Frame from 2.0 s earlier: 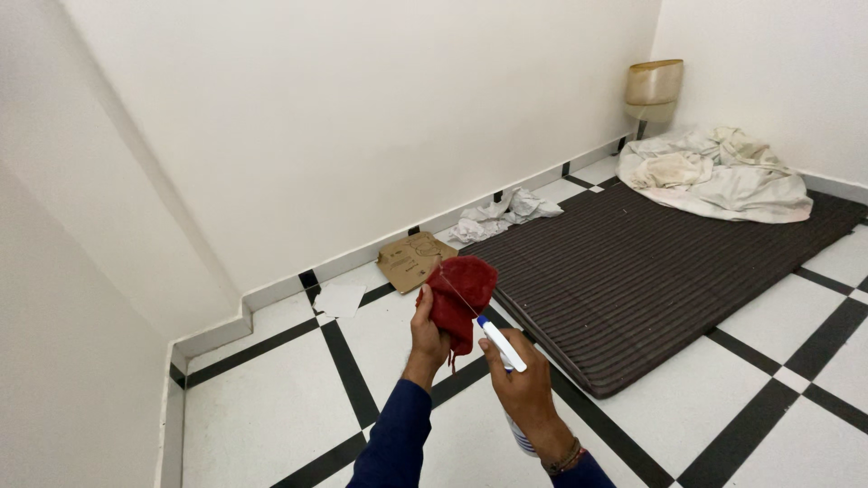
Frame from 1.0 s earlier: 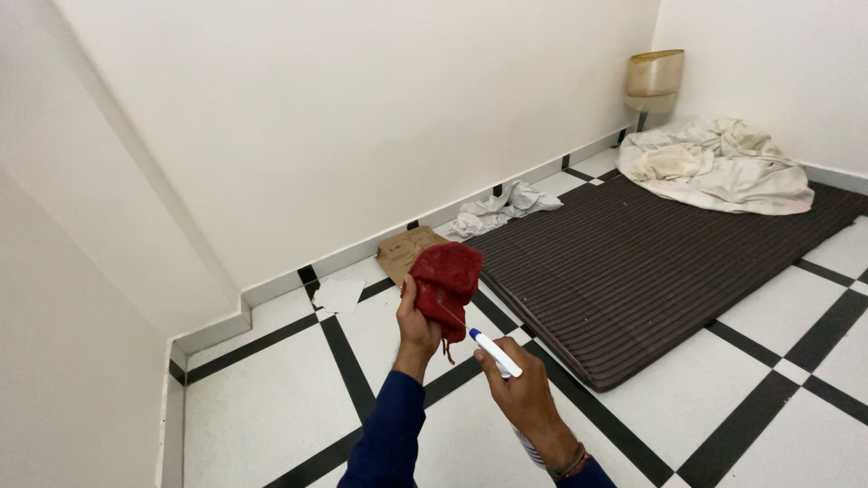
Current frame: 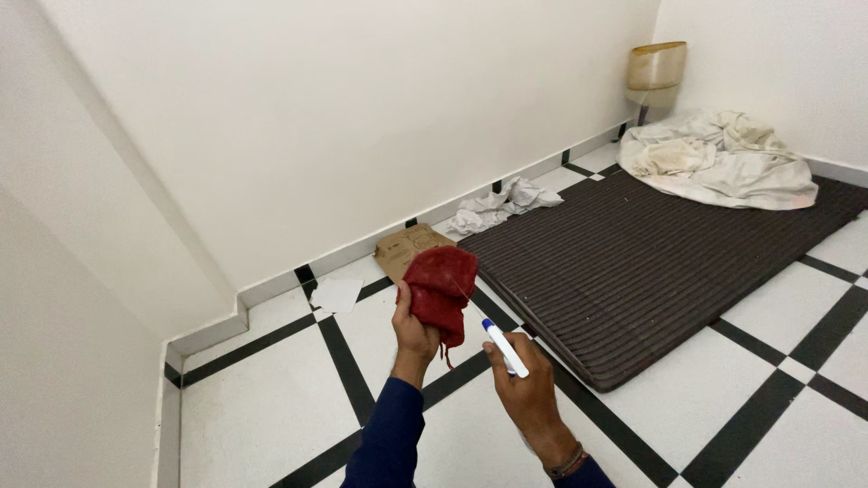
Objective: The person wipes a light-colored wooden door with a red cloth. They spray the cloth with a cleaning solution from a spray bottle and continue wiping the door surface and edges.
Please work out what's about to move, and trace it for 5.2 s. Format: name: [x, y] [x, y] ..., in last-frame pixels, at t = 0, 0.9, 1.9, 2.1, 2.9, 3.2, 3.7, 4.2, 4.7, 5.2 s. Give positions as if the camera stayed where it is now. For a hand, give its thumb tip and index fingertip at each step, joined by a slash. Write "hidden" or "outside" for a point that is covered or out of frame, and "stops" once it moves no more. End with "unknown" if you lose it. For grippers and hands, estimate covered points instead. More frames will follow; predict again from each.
red cloth: [439, 287] [453, 301] [466, 331] [475, 341] [481, 376] [488, 397] [485, 435] [486, 441] [483, 450] [484, 453]
clear spray bottle with white and blue nozzle: [521, 390] [515, 394] [517, 393] [518, 398] [518, 420] [516, 436] [520, 465] [512, 468] [510, 470] [509, 481]
left hand: [398, 280]/[415, 256] [416, 291]/[434, 266] [431, 325]/[448, 299] [439, 333]/[455, 309] [451, 369]/[466, 349] [464, 387]/[478, 365] [462, 416]/[480, 400] [467, 422]/[483, 405] [465, 430]/[483, 415] [466, 431]/[482, 419]
right hand: [485, 345]/[493, 344] [484, 352]/[490, 344] [493, 354]/[499, 343] [496, 358]/[501, 345] [503, 394]/[506, 379] [505, 412]/[509, 393] [505, 440]/[510, 416] [501, 448]/[509, 417] [505, 455]/[511, 429] [506, 460]/[510, 435]

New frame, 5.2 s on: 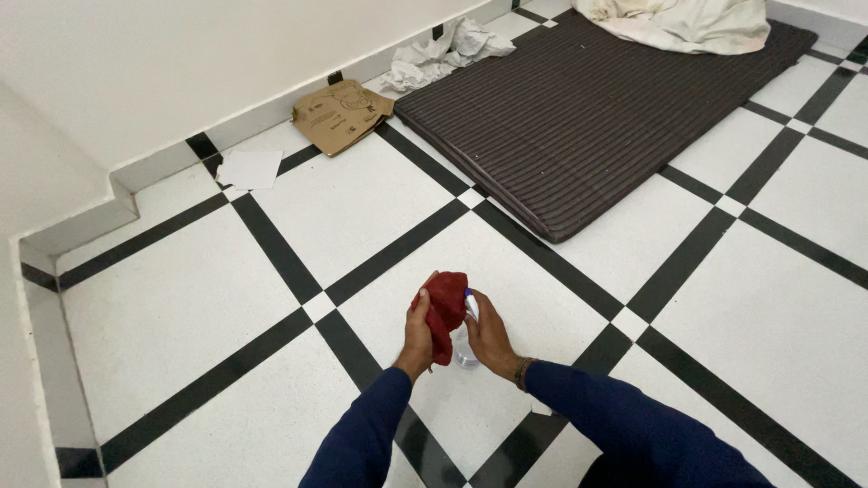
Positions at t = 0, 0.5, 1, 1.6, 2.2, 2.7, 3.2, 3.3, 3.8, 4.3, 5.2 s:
red cloth: [443, 309] [443, 314] [442, 304] [442, 299] [454, 291] [463, 266] [477, 240] [476, 231] [498, 189] [494, 195] [488, 191]
left hand: [422, 288]/[439, 275] [421, 293]/[436, 280] [419, 287]/[439, 280] [433, 281]/[439, 271] [430, 268]/[435, 267] [432, 250]/[438, 238] [434, 219]/[445, 206] [425, 209]/[436, 198] [445, 178]/[449, 179] [468, 179]/[454, 164] [420, 170]/[430, 161]
right hand: [467, 314]/[469, 289] [467, 314]/[473, 288] [455, 304]/[467, 273] [454, 288]/[449, 283] [476, 264]/[462, 261] [493, 239]/[473, 236] [512, 217]/[488, 215] [517, 206]/[493, 204] [539, 161]/[510, 158] [520, 172]/[502, 170] [515, 170]/[494, 166]

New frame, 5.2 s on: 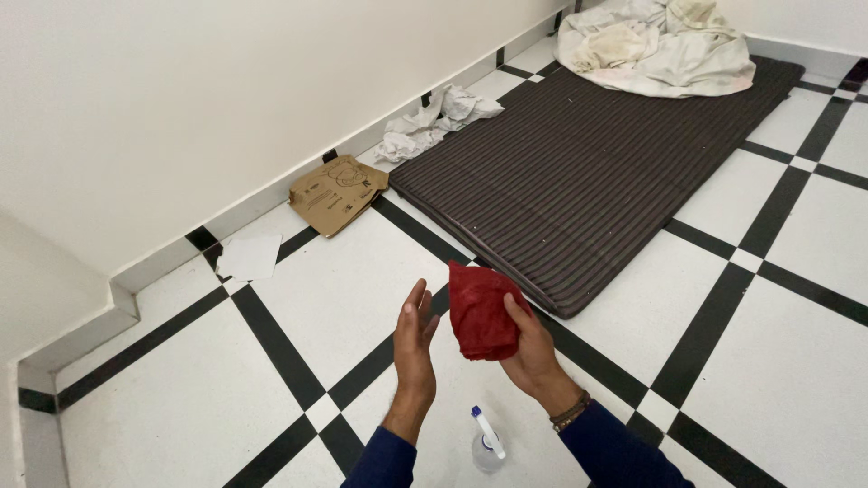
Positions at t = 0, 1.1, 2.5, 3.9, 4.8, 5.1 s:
red cloth: [484, 313] [584, 55] hidden hidden hidden hidden
left hand: [409, 307]/[421, 283] outside/[409, 9] unknown
right hand: [511, 293]/[488, 282] outside/[589, 29] unknown

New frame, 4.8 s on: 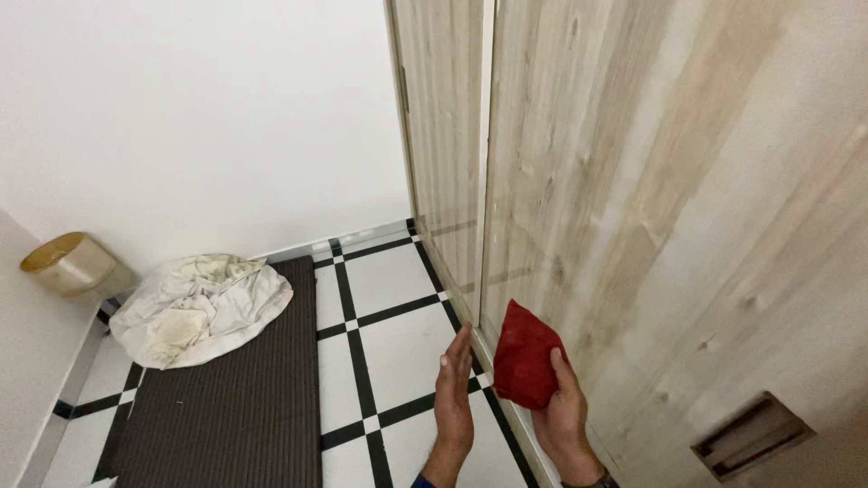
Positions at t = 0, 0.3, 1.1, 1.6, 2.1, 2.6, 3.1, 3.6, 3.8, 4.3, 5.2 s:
red cloth: [526, 357] [500, 328] [453, 245] [417, 212] [375, 191] [371, 168] [362, 137] [359, 120] [363, 113] [377, 93] [384, 79]
left hand: [441, 353]/[465, 326] [417, 325]/[443, 301] [379, 239]/[399, 230] [354, 202]/[376, 198] [317, 175]/[341, 173] [324, 159]/[344, 160] [312, 119]/[329, 118] [313, 95]/[332, 97] [316, 90]/[335, 91] [335, 76]/[352, 78] [357, 60]/[374, 64]
right hand: [561, 347]/[536, 335] [530, 320]/[508, 309] [475, 235]/[463, 238] [433, 201]/[429, 209] [386, 181]/[387, 188] [382, 158]/[383, 167] [369, 127]/[373, 135] [364, 111]/[371, 123] [367, 104]/[376, 117] [381, 85]/[387, 95] [384, 73]/[393, 85]

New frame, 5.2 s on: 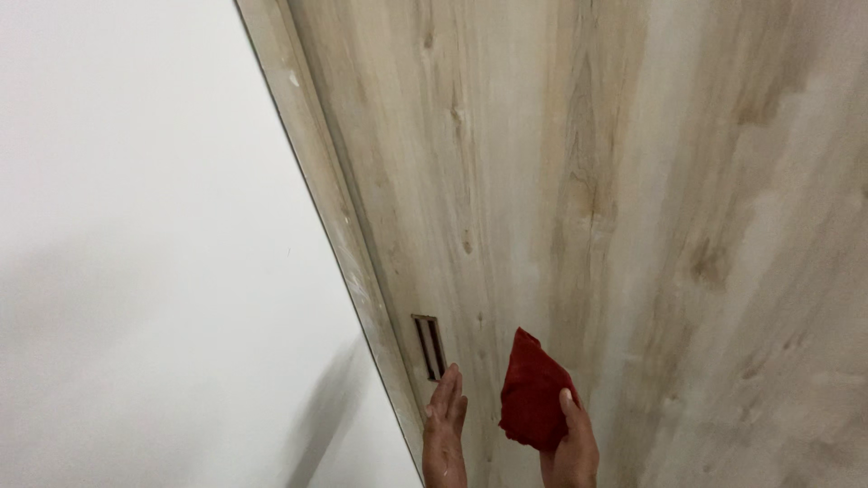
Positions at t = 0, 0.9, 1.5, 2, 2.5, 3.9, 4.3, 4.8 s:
red cloth: [536, 393] [522, 338] [471, 327] [458, 332] [491, 294] [431, 184] [415, 158] [397, 146]
left hand: [428, 400]/[446, 370] [445, 341]/[473, 314] [420, 322]/[450, 299] [417, 325]/[452, 304] [411, 292]/[445, 266] [371, 230]/[383, 203] [355, 207]/[365, 178] [347, 199]/[356, 167]
right hand: [570, 386]/[553, 386] [556, 332]/[533, 326] [508, 335]/[485, 320] [469, 338]/[476, 316] [519, 300]/[503, 286] [405, 207]/[402, 169] [392, 183]/[380, 145] [374, 173]/[363, 134]

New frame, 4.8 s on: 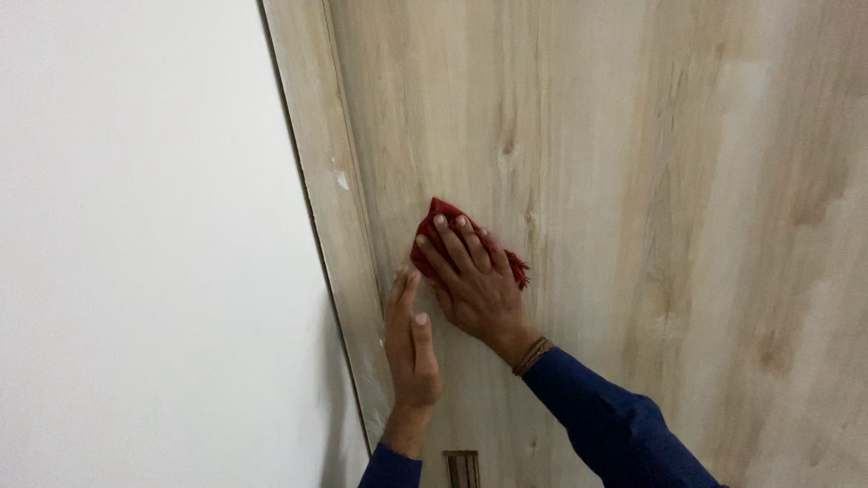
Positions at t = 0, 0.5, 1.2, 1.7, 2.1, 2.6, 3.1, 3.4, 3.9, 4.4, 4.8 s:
red cloth: [461, 248] [433, 238] [410, 191] [414, 222] [372, 224] [360, 188] [353, 195] [356, 192] [344, 165] [346, 144] [347, 135]
left hand: [420, 314]/[416, 274] [407, 306]/[402, 268] [388, 285]/[383, 246] [383, 283]/[380, 245] [362, 275]/[351, 235] [345, 241]/[331, 205] [332, 239]/[312, 205] [331, 229]/[306, 191] [328, 209]/[303, 171] [309, 191]/[290, 148] [312, 176]/[294, 134]
right hand: [428, 279]/[423, 236] [405, 274]/[389, 235] [375, 227]/[368, 178] [393, 248]/[377, 218] [349, 270]/[332, 226] [325, 243]/[312, 190] [321, 241]/[307, 194] [321, 232]/[309, 188] [310, 206]/[296, 160] [316, 182]/[301, 137] [313, 173]/[297, 128]

